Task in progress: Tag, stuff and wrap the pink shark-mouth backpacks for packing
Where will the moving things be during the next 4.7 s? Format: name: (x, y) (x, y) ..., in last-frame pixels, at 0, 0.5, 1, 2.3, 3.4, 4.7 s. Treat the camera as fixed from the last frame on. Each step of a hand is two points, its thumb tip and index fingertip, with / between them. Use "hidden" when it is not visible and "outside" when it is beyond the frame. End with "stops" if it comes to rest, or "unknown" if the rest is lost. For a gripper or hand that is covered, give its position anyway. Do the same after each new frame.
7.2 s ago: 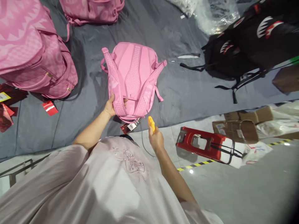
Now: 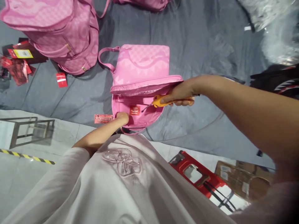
yellow air blow gun: (161, 101) (175, 119) (189, 136) (153, 107) (157, 109) (130, 90)
pink shark-mouth backpack: (141, 86) (139, 86) (175, 93) (203, 96) stops
pink shark-mouth backpack: (49, 22) (49, 22) (49, 22) outside (111, 83) hidden
left hand: (128, 123)/(128, 120) (119, 115)/(126, 114) (151, 99)/(141, 87) (92, 47)/(86, 34) (68, 69)/(74, 73) unknown

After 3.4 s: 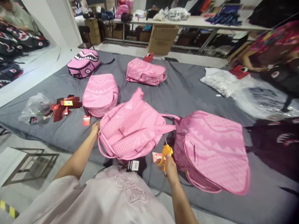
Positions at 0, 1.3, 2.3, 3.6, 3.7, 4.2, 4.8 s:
yellow air blow gun: (166, 154) (142, 134) (180, 158) (143, 190) (136, 183) (140, 182) (141, 170)
pink shark-mouth backpack: (132, 129) hidden (133, 140) (129, 136) (129, 136) stops
right hand: (167, 154)/(161, 155) (140, 133)/(145, 139) (178, 159)/(184, 169) (141, 195)/(142, 197) (134, 188)/(135, 188) (134, 185)/(141, 183) (137, 172)/(143, 174)

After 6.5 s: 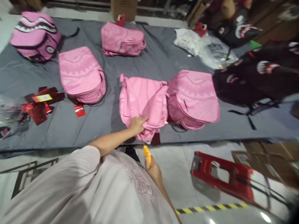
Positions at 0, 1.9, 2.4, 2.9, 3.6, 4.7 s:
yellow air blow gun: (148, 155) hidden hidden (159, 148) (148, 128) (149, 141)
pink shark-mouth backpack: (143, 106) (145, 116) (134, 115) (131, 113) (140, 110) (144, 110)
left hand: (143, 127)/(148, 117) (149, 111)/(151, 111) (146, 106)/(142, 108) (138, 97)/(133, 101) (146, 103)/(140, 105) (148, 96)/(141, 98)

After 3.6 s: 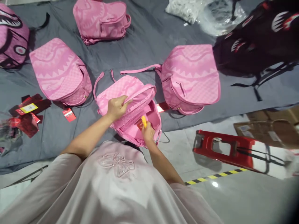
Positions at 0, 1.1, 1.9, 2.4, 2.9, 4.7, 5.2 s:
yellow air blow gun: (144, 122) (146, 137) (152, 108) (155, 103) (168, 117) hidden (130, 121)
pink shark-mouth backpack: (129, 109) (135, 107) (133, 97) (131, 100) (131, 105) (191, 61) (191, 61)
pink shark-mouth backpack: (61, 72) (61, 72) (61, 72) (61, 72) (61, 72) (61, 72) (60, 85)
left hand: (132, 101)/(128, 103) (135, 92)/(128, 94) (144, 95)/(138, 94) (147, 130)/(144, 127) (145, 130)/(143, 130) (99, 88)/(94, 83) (92, 90)/(93, 92)
right hand: (141, 126)/(145, 122) (144, 141)/(149, 140) (150, 110)/(151, 115) (148, 102)/(157, 99) (170, 120)/(180, 120) unknown

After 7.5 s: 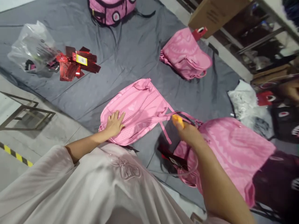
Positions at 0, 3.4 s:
yellow air blow gun: (178, 121) (132, 147)
right hand: (167, 127)/(170, 138) (128, 150)/(130, 151)

